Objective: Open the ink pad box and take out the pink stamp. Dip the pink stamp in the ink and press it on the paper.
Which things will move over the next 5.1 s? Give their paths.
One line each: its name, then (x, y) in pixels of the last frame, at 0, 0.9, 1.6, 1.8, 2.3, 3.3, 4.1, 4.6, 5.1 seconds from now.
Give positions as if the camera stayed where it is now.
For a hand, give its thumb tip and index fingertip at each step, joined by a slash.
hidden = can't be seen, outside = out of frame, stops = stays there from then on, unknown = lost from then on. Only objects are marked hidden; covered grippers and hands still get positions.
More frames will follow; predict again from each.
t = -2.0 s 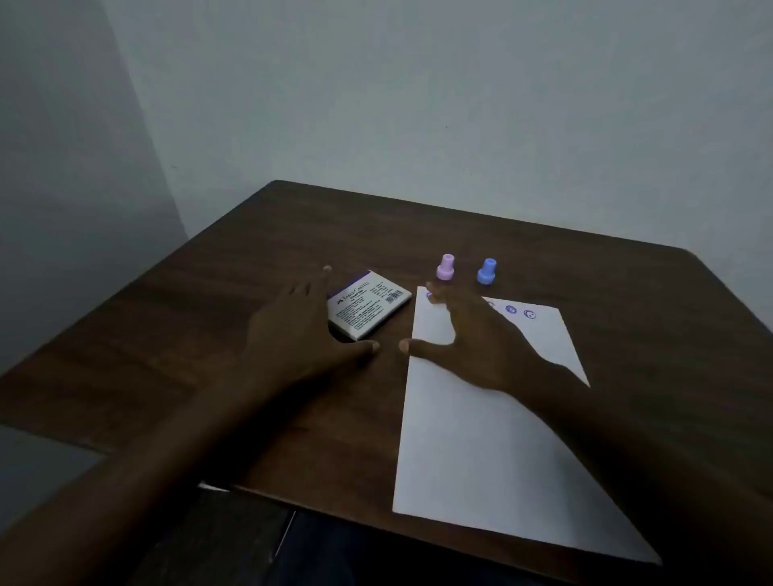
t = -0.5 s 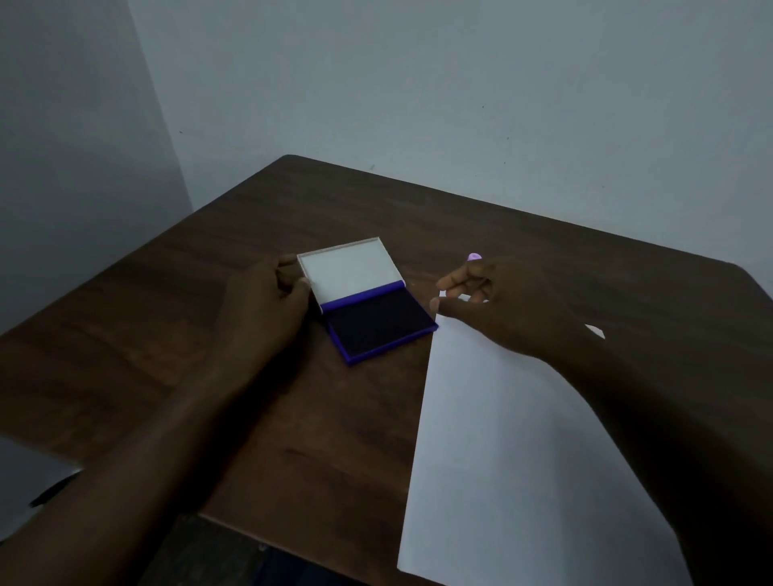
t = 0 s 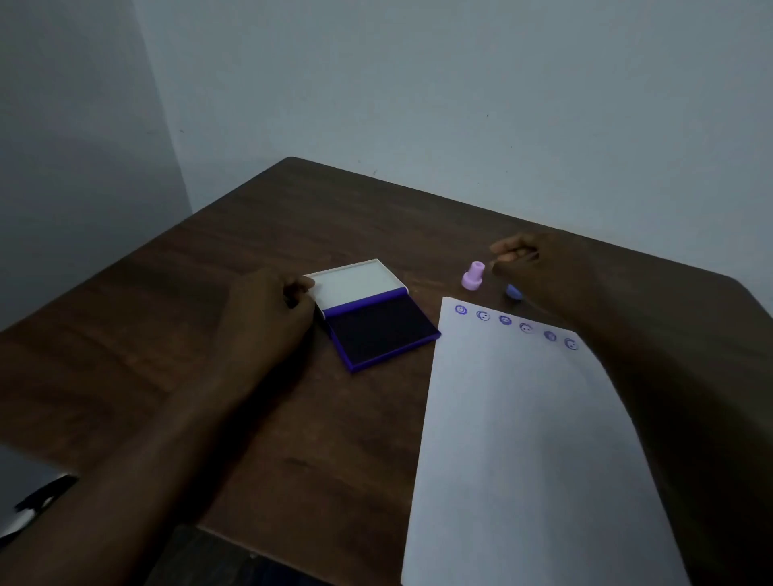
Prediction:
pink stamp: (473, 274) (431, 242) (412, 260) (438, 247) (394, 317) (392, 317) (396, 315) (519, 273) (509, 290)
pink stamp cap: (470, 285) (418, 248) (358, 267) (342, 248) (317, 244) (326, 253) (346, 267) (345, 286) (332, 278)
left hand: (307, 292)/(309, 278) (352, 270)/(347, 256) (364, 284)/(364, 254) (349, 265)/(343, 235) (326, 249)/(317, 229) (338, 259)/(328, 240) (354, 273)/(348, 253) (356, 290)/(350, 280) (343, 284)/(331, 264)
right hand: (490, 263)/(492, 252) (434, 232)/(429, 230) (419, 268)/(409, 246) (444, 245)/(436, 226) (389, 316)/(391, 300) (390, 315)/(392, 298) (393, 313)/(393, 292) (524, 272)/(518, 267) (514, 282)/(510, 279)

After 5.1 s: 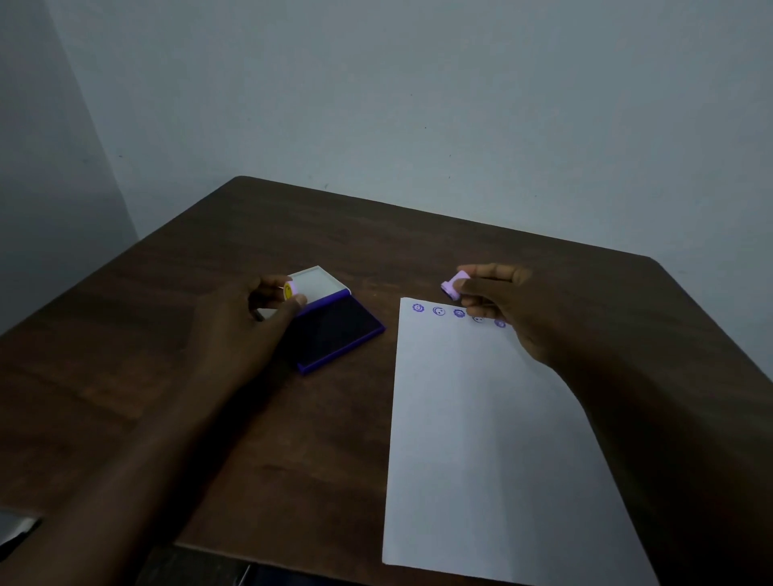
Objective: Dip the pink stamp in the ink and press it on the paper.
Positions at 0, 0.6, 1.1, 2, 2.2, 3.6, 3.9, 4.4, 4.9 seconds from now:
pink stamp: (455, 285) (425, 317) (416, 319) (417, 319) (417, 319) (354, 299) (351, 304) (363, 308) (424, 269)
pink stamp cap: (290, 290) (294, 281) (296, 285) (302, 285) (303, 287) (343, 305) (343, 307) (351, 312) (421, 280)
left hand: (301, 295)/(289, 278) (305, 289)/(295, 268) (309, 293)/(298, 268) (312, 295)/(303, 273) (313, 295)/(303, 273) (347, 331)/(347, 288) (348, 329)/(347, 290) (351, 332)/(350, 292) (328, 313)/(328, 295)
right hand: (459, 278)/(456, 275) (423, 315)/(429, 296) (414, 319)/(423, 301) (413, 319)/(422, 303) (414, 321)/(422, 305) (378, 306)/(371, 284) (376, 313)/(367, 292) (377, 321)/(372, 297) (422, 273)/(425, 258)

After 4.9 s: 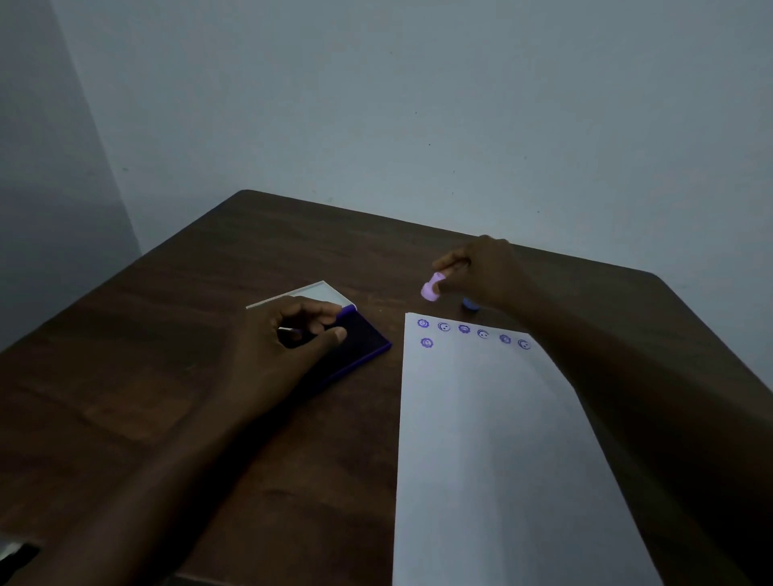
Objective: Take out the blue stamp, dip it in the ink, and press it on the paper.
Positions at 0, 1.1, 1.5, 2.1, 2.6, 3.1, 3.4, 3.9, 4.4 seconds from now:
blue stamp: (470, 303) (473, 278) (421, 286) (367, 321) (374, 294) (334, 337) stops
blue stamp cap: (469, 309) (468, 287) (413, 286) (361, 320) (289, 272) (267, 262) (258, 261) stops
left hand: (338, 329)/(339, 311) (329, 323)/(329, 306) (362, 341)/(355, 304) (361, 341)/(358, 299) (303, 282)/(291, 256) (277, 270)/(264, 248) (267, 268)/(254, 246) stops
right hand: (430, 288)/(433, 273) (472, 277)/(477, 277) (433, 282)/(416, 288) (387, 315)/(376, 319) (388, 292)/(386, 273) (341, 333)/(341, 315) (343, 335)/(341, 316) (346, 336)/(343, 312) (344, 335)/(341, 309)

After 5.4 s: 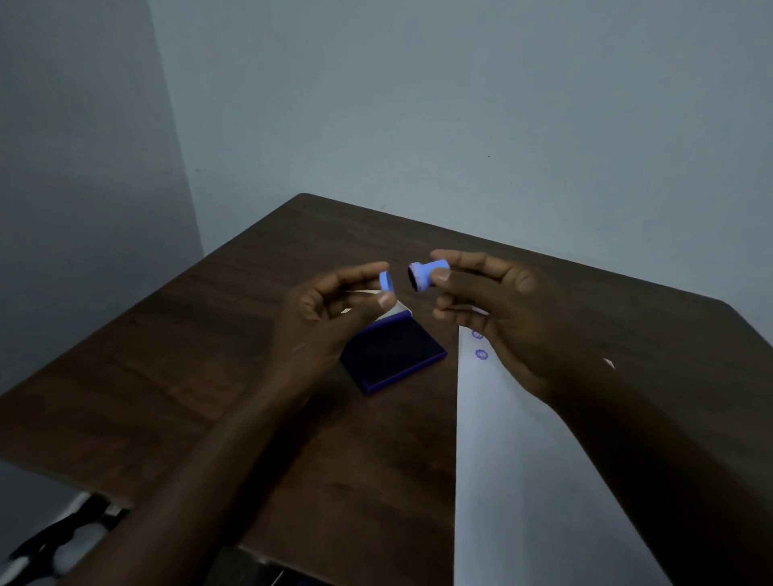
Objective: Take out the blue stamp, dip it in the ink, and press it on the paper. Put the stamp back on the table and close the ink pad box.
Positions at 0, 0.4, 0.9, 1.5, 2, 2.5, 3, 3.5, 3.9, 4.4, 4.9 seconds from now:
blue stamp: (428, 273) (503, 301) (513, 347) (512, 351) (513, 351) (534, 333) (636, 303) (475, 315) (451, 328) (453, 331) (541, 288)
blue stamp cap: (385, 282) (361, 271) (369, 274) (375, 277) (391, 283) (389, 285) (400, 293) (425, 322) (432, 330) (435, 333) (532, 295)
left hand: (389, 300)/(387, 264) (367, 280)/(358, 251) (370, 281)/(360, 254) (374, 286)/(366, 258) (388, 295)/(379, 263) (388, 296)/(379, 267) (392, 306)/(392, 274) (423, 343)/(422, 299) (430, 351)/(429, 309) (432, 350)/(427, 304) (382, 311)/(380, 292)
right hand: (444, 278)/(430, 258) (510, 301)/(508, 285) (508, 346)/(510, 328) (505, 350)/(508, 333) (503, 353)/(508, 333) (528, 329)/(528, 326) (635, 307)/(625, 305) (476, 318)/(470, 295) (450, 332)/(451, 308) (446, 336)/(445, 313) (539, 287)/(540, 274)

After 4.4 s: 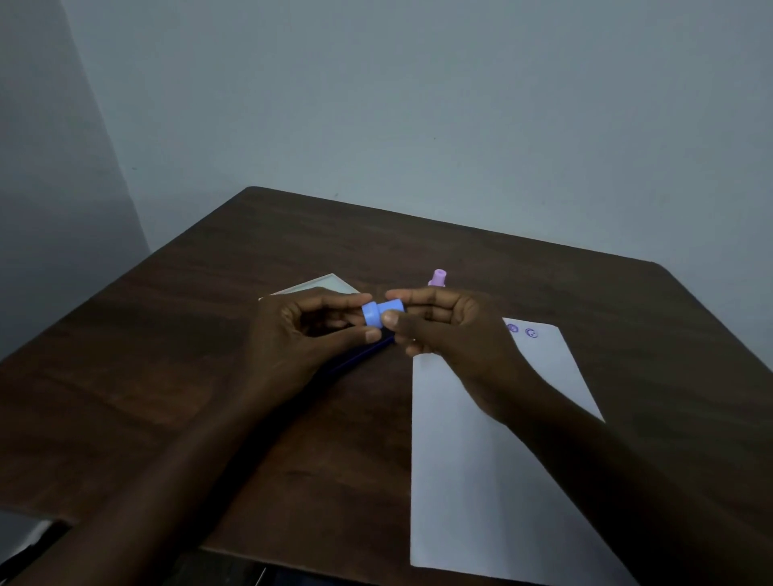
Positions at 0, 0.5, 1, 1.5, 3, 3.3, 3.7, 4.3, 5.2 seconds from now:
purple ink pad box with white lid: (338, 314) (338, 314) (338, 314) (338, 314) (324, 322) (323, 317) (344, 324) (360, 339) (367, 339)
blue stamp: (386, 311) (479, 263) (468, 287) stops
blue stamp cap: (370, 314) (472, 271) (466, 297) stops
left hand: (374, 332)/(368, 288) (329, 300)/(326, 281) (327, 304)/(324, 286) (314, 299)/(312, 286) (279, 312)/(259, 299) (282, 308)/(261, 274) (315, 326)/(318, 294) (322, 378)/(342, 348) (383, 381)/(351, 332)
right hand: (390, 318)/(388, 295) (482, 263)/(483, 251) (469, 291)/(468, 284) (473, 296)/(479, 277) (315, 375)/(371, 287) (315, 374)/(374, 285) (321, 381)/(384, 278) (450, 343)/(492, 269) (519, 361)/(529, 319)

